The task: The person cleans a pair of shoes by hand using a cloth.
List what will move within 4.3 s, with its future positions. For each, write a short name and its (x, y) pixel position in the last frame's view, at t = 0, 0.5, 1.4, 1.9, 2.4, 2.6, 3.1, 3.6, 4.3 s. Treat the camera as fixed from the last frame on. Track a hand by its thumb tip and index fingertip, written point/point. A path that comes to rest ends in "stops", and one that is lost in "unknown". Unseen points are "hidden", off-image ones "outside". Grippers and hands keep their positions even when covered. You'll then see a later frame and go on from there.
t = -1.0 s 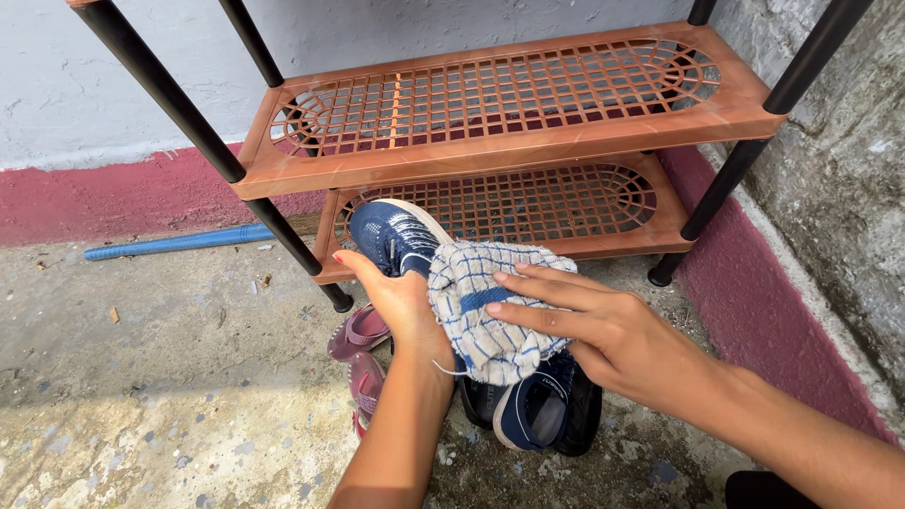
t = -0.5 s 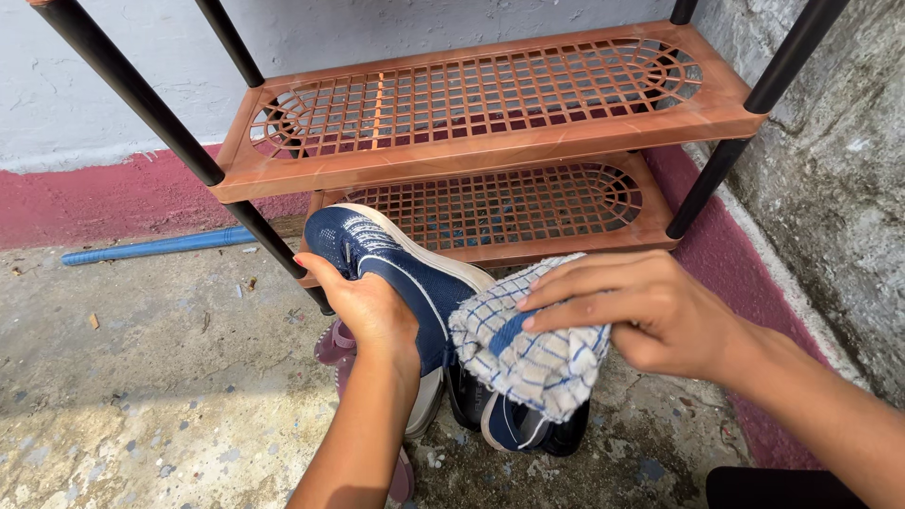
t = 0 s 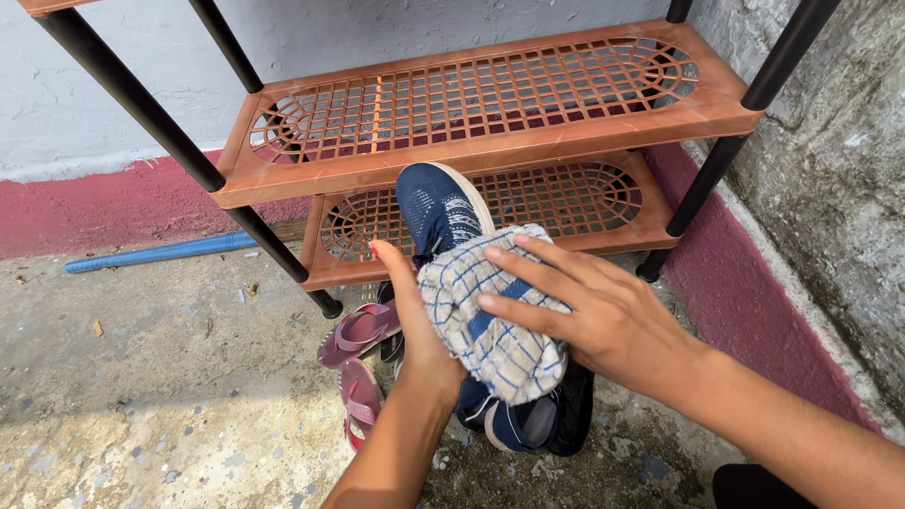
navy blue sneaker: (461, 276) (484, 300) (495, 310) (501, 300) stops
white and blue checkered cloth: (495, 311) (509, 277) (519, 267) (503, 292) (507, 306) (539, 250) (500, 316) (533, 255) (506, 270)
left hand: (367, 247)/(503, 239) (560, 367)/(522, 291) (519, 355)/(531, 308) (518, 336)/(525, 287) (517, 364)/(538, 316) (520, 368)/(530, 336) (532, 338)/(540, 297) (519, 365)/(523, 341) (538, 380)/(521, 342)
right hand: (550, 322)/(478, 307) (588, 294)/(505, 256) (571, 281)/(500, 253) (557, 319)/(487, 288) (569, 328)/(495, 295) (593, 268)/(525, 243) (567, 327)/(489, 302) (598, 291)/(529, 239) (562, 319)/(499, 263)

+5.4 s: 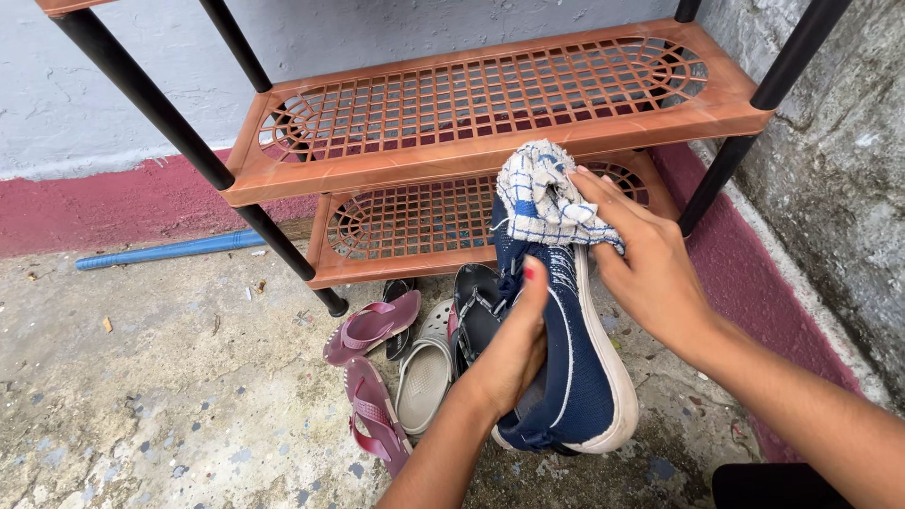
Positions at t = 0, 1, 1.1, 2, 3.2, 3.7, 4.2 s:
navy blue sneaker: (563, 318) (472, 283) (505, 288) (504, 310) (498, 299) (500, 297) (548, 333)
white and blue checkered cloth: (549, 201) (587, 238) (589, 182) (498, 275) (546, 249) (522, 277) (542, 220)
left hand: (574, 285)/(568, 308) (520, 313)/(504, 327) (535, 351)/(528, 344) (530, 366)/(534, 321) (551, 394)/(541, 297) (556, 390)/(541, 295) (517, 263)/(545, 271)
right hand: (599, 246)/(572, 173) (641, 247)/(597, 201) (641, 237)/(615, 178) (553, 302)/(486, 279) (606, 292)/(537, 255) (589, 318)/(523, 273) (606, 269)/(552, 202)

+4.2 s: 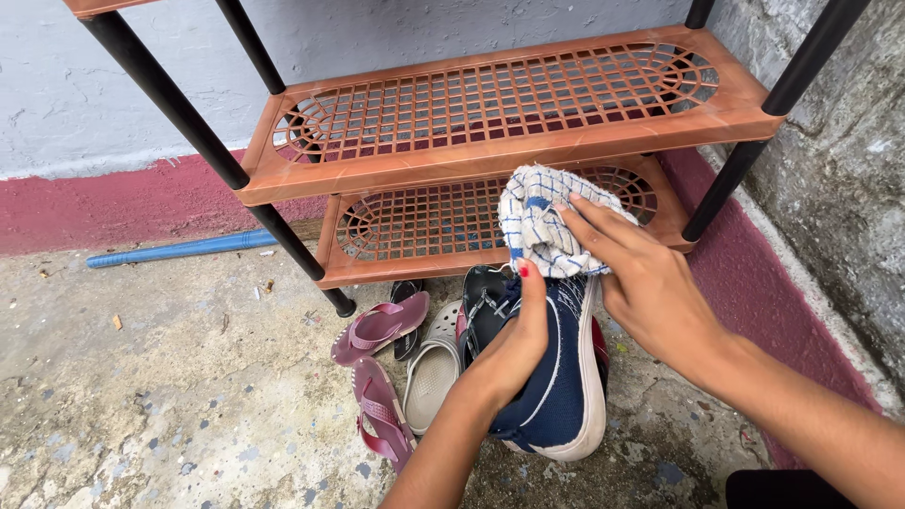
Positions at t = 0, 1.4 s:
navy blue sneaker: (559, 332) (446, 295)
white and blue checkered cloth: (554, 221) (514, 338)
left hand: (530, 262)/(555, 271) (364, 262)/(455, 250)
right hand: (618, 269)/(565, 202) (596, 359)/(508, 323)

